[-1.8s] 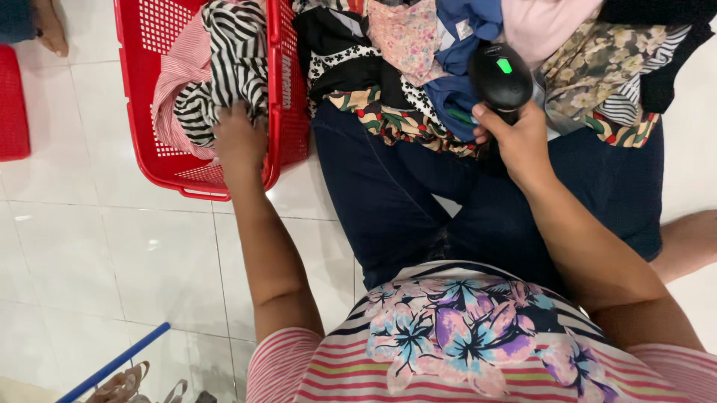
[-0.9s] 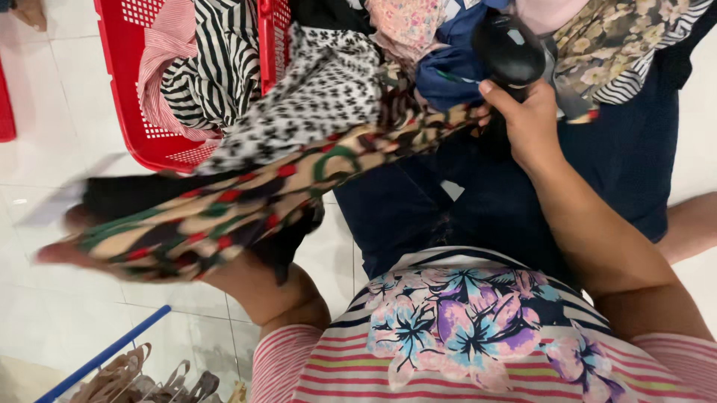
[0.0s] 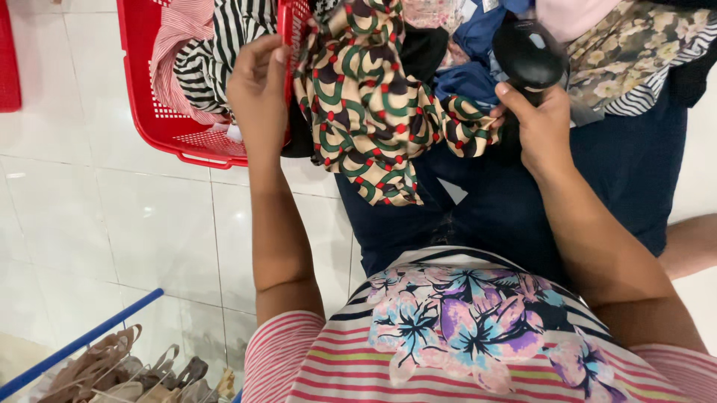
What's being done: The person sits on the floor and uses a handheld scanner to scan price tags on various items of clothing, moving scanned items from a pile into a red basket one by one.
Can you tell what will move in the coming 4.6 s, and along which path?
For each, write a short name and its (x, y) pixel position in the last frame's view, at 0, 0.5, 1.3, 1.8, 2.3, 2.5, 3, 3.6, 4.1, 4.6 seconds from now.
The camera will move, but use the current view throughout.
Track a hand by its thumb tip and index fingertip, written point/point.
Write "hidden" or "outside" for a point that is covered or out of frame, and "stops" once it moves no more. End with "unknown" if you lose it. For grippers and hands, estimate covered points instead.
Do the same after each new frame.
black handheld barcode scanner: (529, 58) (532, 61) (530, 58) (437, 156) (477, 114) (478, 113) (489, 101) (520, 73) stops
beige, green and red patterned garment: (364, 112) (387, 122) (407, 153) (391, 154) (396, 158) (397, 158) (398, 158) (323, 105) (282, 106) (246, 91)
left hand: (282, 57)/(283, 46) (420, 204)/(427, 187) (434, 50)/(432, 51) outside (368, 12)/(419, 17) (370, 14)/(417, 21) (415, 60)/(425, 29) (172, 66)/(169, 47) (156, 81)/(100, 71) (194, 80)/(170, 79)
right hand: (499, 92)/(506, 93) (503, 91)/(511, 92) (502, 94)/(506, 97) (459, 189)/(449, 150) (464, 158)/(477, 125) (465, 158)/(478, 123) (471, 144)/(492, 112) (493, 111)/(498, 116) (491, 110)/(500, 110) (493, 108)/(496, 115)

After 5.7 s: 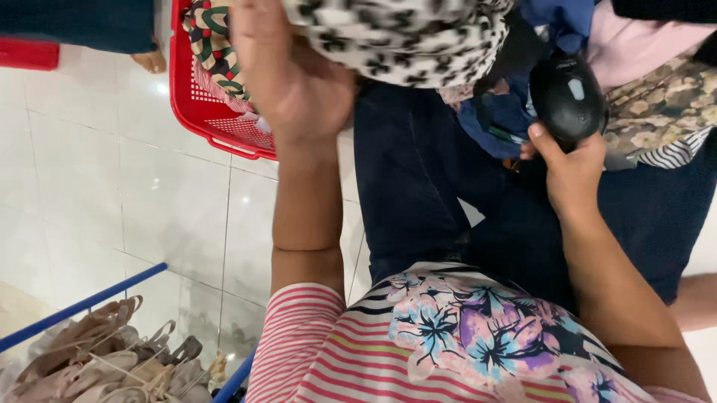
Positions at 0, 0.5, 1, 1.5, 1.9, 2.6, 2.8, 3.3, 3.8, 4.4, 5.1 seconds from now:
black handheld barcode scanner: (566, 101) (574, 90) (580, 86) (579, 88) (578, 88) (577, 87) (575, 85) (577, 85) (579, 84) (579, 86) (573, 89)
black and white clover-print garment: (403, 39) (437, 79) (454, 102) (464, 104) (438, 107) (463, 91) (460, 92) (472, 93) (383, 57) (417, 85) (427, 129)
left hand: (277, 9)/outside (404, 54)/(390, 15) (469, 197)/(473, 181) (465, 138)/(455, 86) (344, 117)/(346, 123) (446, 116)/(448, 95) (460, 181)/(468, 157) (450, 123)/(456, 97) (278, 21)/(314, 24) (388, 94)/(397, 82) (407, 203)/(409, 203)
right hand: (534, 131)/(538, 139) (540, 121)/(542, 125) (547, 113)/(550, 109) (544, 118)/(549, 111) (541, 122)/(550, 117) (545, 116)/(544, 119) (540, 117)/(544, 117) (543, 115)/(544, 118) (546, 117)/(543, 122) (544, 114)/(545, 113) (542, 121)/(545, 120)

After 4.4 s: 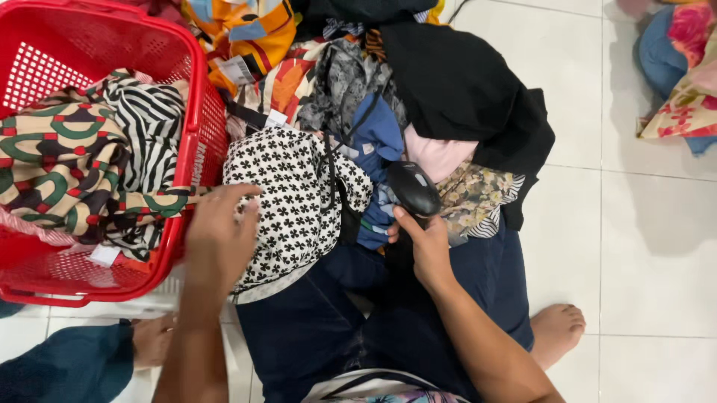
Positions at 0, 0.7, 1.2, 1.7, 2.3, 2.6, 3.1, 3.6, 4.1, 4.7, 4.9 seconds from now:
black handheld barcode scanner: (413, 191) (411, 194) (412, 190) (414, 190) (413, 191) (411, 195) (380, 208) (390, 202) (378, 223) (361, 260) (365, 260)
black and white clover-print garment: (286, 201) (302, 239) (313, 242) (314, 267) (302, 269) (305, 278) (304, 283) (306, 280) (310, 271) (301, 280) (301, 281)
left hand: (257, 213)/(265, 201) (294, 321)/(296, 319) (313, 239)/(299, 214) (341, 313)/(338, 312) (391, 235)/(379, 197) (359, 212)/(362, 186) (358, 212)/(361, 177) (376, 227)/(366, 207) (317, 175)/(318, 154) (319, 185)/(323, 164) (320, 186)/(326, 164)
right hand: (396, 215)/(397, 213) (397, 220)/(399, 218) (397, 214)/(399, 215) (397, 215)/(399, 214) (395, 217)/(396, 218) (395, 222)/(396, 219) (371, 239)/(379, 234) (376, 232)/(386, 224) (369, 257)/(376, 250) (356, 299)/(364, 293) (358, 297)/(365, 296)

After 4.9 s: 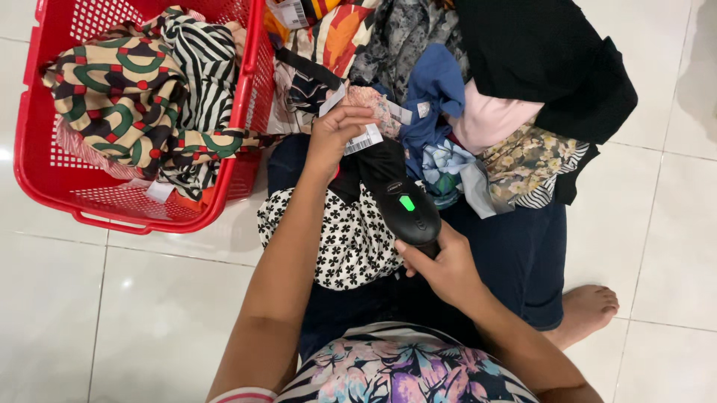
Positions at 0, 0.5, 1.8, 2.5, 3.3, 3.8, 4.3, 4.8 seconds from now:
black handheld barcode scanner: (411, 214) (416, 212) (451, 167) (435, 172) (438, 172) (431, 177) (429, 177) (435, 175)
black and white clover-print garment: (339, 233) (340, 232) (159, 192) (206, 122) (185, 13) stops
orange, red and cream print garment: (334, 43) (334, 43) (334, 43) (334, 43) (334, 43) (351, 35) (364, 41) (322, 43)
left hand: (369, 138)/(376, 116) (369, 139)/(379, 117) outside (218, 192)/(214, 178) (320, 106)/(319, 86) (354, 141)/(352, 143) (326, 139)/(330, 140) (403, 131)/(397, 118)
right hand: (401, 249)/(407, 249) (404, 248)/(410, 245) (439, 184)/(438, 186) (426, 189)/(425, 193) (425, 188)/(426, 193) (420, 194)/(421, 196) (419, 200)/(418, 196) (424, 196)/(423, 198)

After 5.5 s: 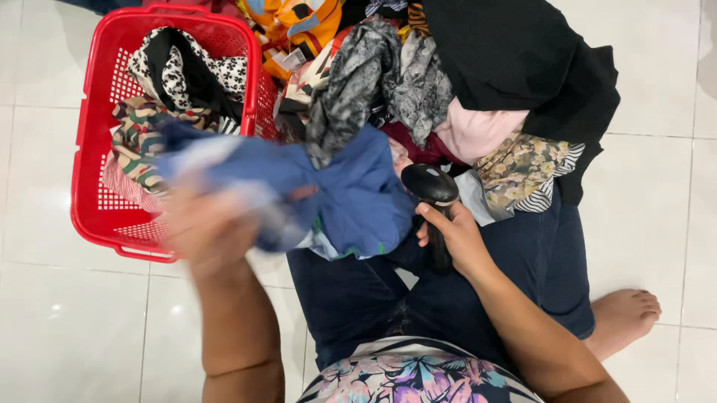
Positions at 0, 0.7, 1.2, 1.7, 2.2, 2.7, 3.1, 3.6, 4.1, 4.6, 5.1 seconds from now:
black handheld barcode scanner: (430, 189) (411, 262) (415, 270) (414, 259) (417, 203) (416, 200) (429, 188) (437, 184) (437, 184) (442, 181) (457, 171)
blue garment with flower print: (308, 190) (341, 187) (342, 186) (341, 186) (339, 177) (84, 158) (154, 148) stops
pink floral garment with cream lace: (399, 157) (399, 157) (399, 157) (399, 157) (399, 157) (399, 157) (399, 157) (369, 158) (323, 215) (330, 194) (349, 215)
left hand: (252, 191)/(267, 197) (340, 165)/(343, 173) (339, 164)/(340, 176) (350, 196)/(351, 163) (307, 186)/(306, 157) (7, 206)/(32, 197) (312, 155)/(278, 143) (347, 152)/(345, 133) (254, 284)/(253, 259) (349, 253)/(324, 212) (249, 239)/(245, 219)
right hand: (421, 212)/(421, 214) (414, 308)/(409, 272) (414, 316)/(413, 286) (413, 305)/(413, 271) (410, 234)/(419, 232) (412, 229)/(418, 224) (420, 214)/(426, 217) (428, 207)/(428, 209) (427, 207)/(428, 211) (434, 204)/(433, 202) (447, 204)/(444, 201)

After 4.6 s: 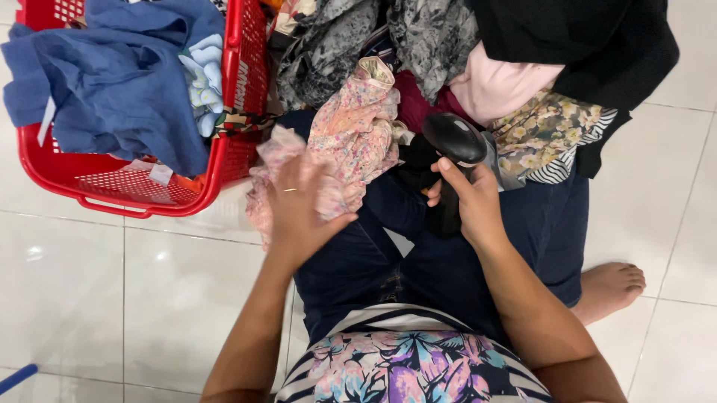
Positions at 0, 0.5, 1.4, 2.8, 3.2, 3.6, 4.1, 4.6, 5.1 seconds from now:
black handheld barcode scanner: (454, 143) (471, 133) (461, 139) (458, 143) (403, 186) (421, 196) (425, 194) (443, 164) (435, 159)
pink floral garment with cream lace: (330, 151) (360, 178) (327, 178) (361, 192) (321, 195) (316, 199) (314, 197) (291, 191) (181, 177)
left hand: (345, 217)/(320, 170) (235, 198)/(230, 174) (247, 226)/(253, 207) (305, 157)/(300, 142) (312, 131)/(319, 121) (308, 128)/(314, 118) (308, 129)/(315, 120) (316, 197)/(265, 161) (157, 159)/(150, 150)
right hand: (443, 169)/(441, 166) (457, 169)/(452, 165) (449, 158)/(443, 154) (442, 169)/(441, 163) (400, 225)/(401, 218) (410, 238)/(410, 239) (412, 238)/(413, 240) (429, 199)/(425, 194) (423, 189)/(425, 192)

